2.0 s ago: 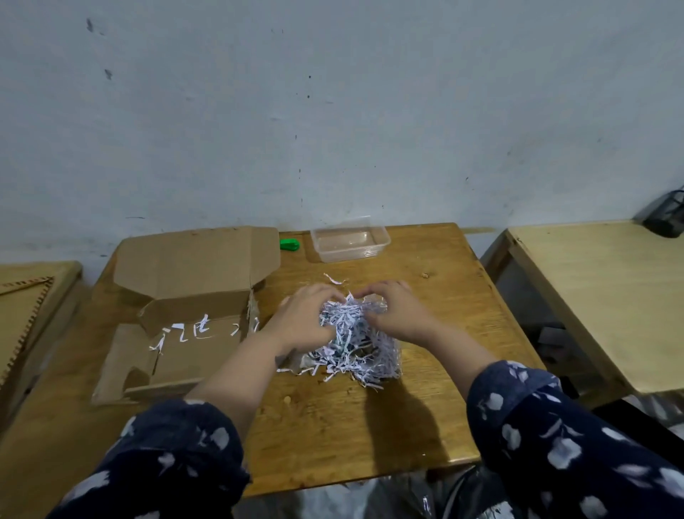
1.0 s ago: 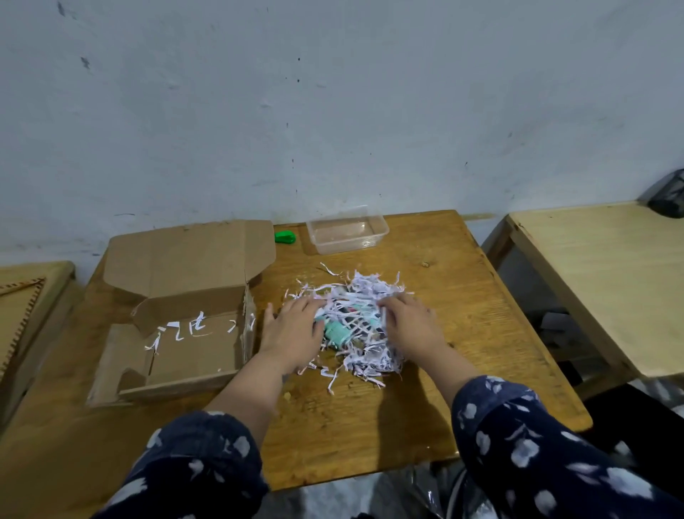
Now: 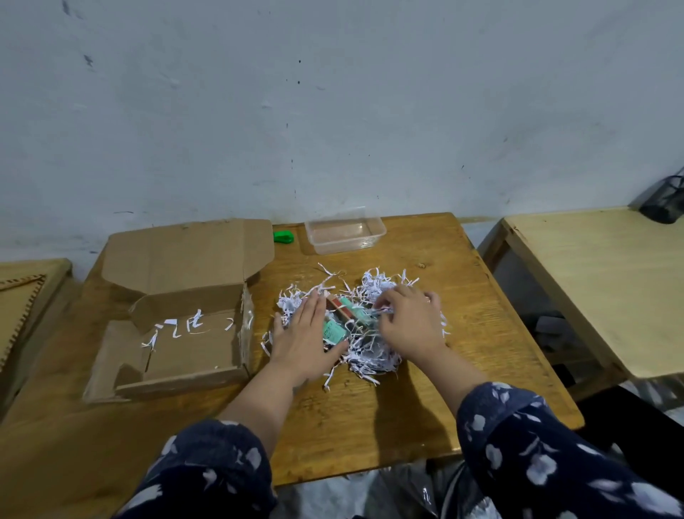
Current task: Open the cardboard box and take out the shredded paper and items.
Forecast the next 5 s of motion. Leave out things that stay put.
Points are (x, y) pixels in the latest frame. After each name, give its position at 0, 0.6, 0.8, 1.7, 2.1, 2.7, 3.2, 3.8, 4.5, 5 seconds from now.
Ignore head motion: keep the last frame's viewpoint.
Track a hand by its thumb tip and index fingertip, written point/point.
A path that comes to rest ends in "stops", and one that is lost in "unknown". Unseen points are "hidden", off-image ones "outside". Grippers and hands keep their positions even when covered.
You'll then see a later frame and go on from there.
bunch of white shredded paper: (363, 334) (367, 339) (368, 335) (365, 326) (367, 325) (367, 325) (365, 323) (374, 311) (370, 330) (363, 327)
mint green bottle on cardboard backing: (353, 309) (345, 285) (343, 277) (322, 273) (327, 260) (447, 282) (467, 299) stops
mint green bottle on cardboard backing: (333, 332) (333, 332) (333, 332) (333, 332) (333, 332) (333, 332) (333, 332) (320, 321) (356, 268) (323, 275)
left hand: (350, 337)/(322, 290) (339, 339)/(317, 299) (343, 338)/(319, 299) (334, 285)/(320, 271) (330, 273)/(330, 256) (358, 306)/(366, 293) (341, 312)/(345, 292) (320, 354)/(297, 306) (347, 295)/(331, 275) (329, 297)/(321, 280)
right hand: (382, 312)/(375, 305) (333, 294)/(341, 299) (337, 267)/(344, 247) (367, 276)/(360, 273) (332, 247)/(341, 228) (438, 292)/(448, 299) (411, 279)/(406, 264) (316, 333)/(322, 306) (350, 262)/(357, 237) (366, 265)/(363, 272)

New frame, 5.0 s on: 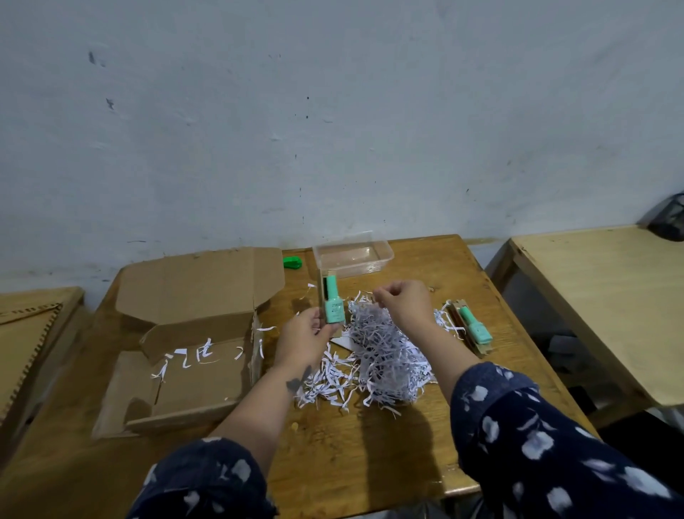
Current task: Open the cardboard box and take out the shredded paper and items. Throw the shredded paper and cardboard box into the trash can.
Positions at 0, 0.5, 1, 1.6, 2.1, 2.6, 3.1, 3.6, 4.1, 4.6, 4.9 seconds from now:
bunch of white shredded paper: (374, 355) (381, 357) (381, 357) (399, 359) (365, 353) (362, 342) (383, 362) (632, 442) outside outside outside
mint green bottle on cardboard backing: (332, 303) (361, 296) (438, 291) (470, 328) stops
left hand: (339, 324)/(330, 307) (363, 322)/(345, 296) (373, 304)/(385, 301) (414, 331)/(409, 321) (364, 382)/(334, 317) (377, 364)/(345, 298) (364, 378)/(373, 334) (580, 446)/(605, 392) outside outside outside
right hand: (375, 291)/(373, 299) (349, 291)/(360, 282) (426, 284)/(440, 268) (473, 304)/(485, 304) (373, 378)/(381, 304) (370, 335)/(368, 310) (387, 383)/(392, 338) (614, 481)/(658, 452) outside outside outside

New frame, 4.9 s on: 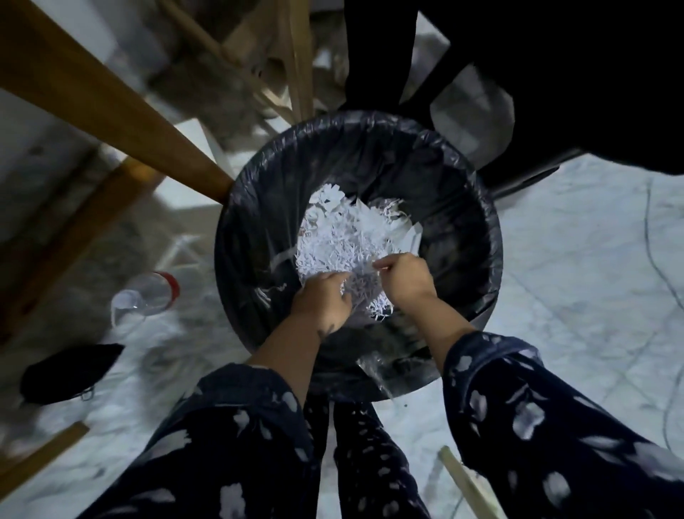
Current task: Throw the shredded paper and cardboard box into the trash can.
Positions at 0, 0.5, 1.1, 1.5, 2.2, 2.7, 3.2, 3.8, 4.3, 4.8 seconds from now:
left hand: (348, 292)/(347, 271) (286, 252)/(295, 208) unknown
right hand: (384, 272)/(373, 266) (355, 193)/(343, 152) unknown

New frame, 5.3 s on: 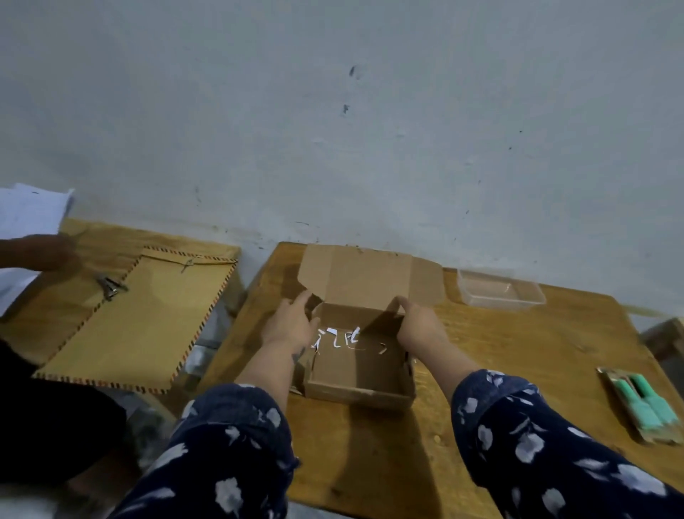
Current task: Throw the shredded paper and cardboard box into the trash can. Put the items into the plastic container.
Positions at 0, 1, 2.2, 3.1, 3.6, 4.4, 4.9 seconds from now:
brown cardboard box: (361, 326) (406, 329) outside outside outside outside outside
left hand: (317, 316)/(309, 288) (364, 305)/(373, 278) outside outside outside outside (500, 370)/(498, 350)
right hand: (410, 327)/(398, 294) (481, 338)/(462, 302) outside outside outside outside (630, 409)/(667, 402)

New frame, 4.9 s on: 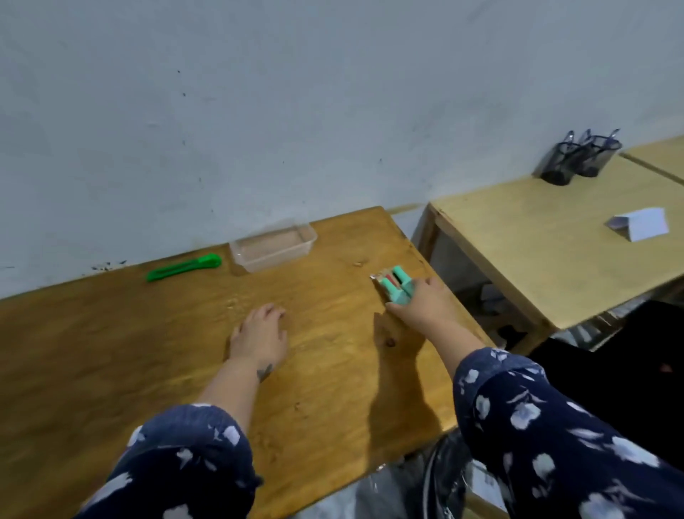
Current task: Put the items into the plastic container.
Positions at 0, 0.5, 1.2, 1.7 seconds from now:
mint green bottle on cardboard backing: (407, 282) (350, 257) (263, 241) (259, 238)
mint green bottle on cardboard backing: (394, 293) (339, 267) (266, 251) (261, 248)
left hand: (285, 326)/(284, 306) (274, 317)/(266, 293) (273, 314)/(262, 288) (272, 316)/(262, 289)
right hand: (388, 303)/(414, 281) (330, 279)/(352, 250) (273, 249)/(254, 230) (269, 243)/(251, 222)

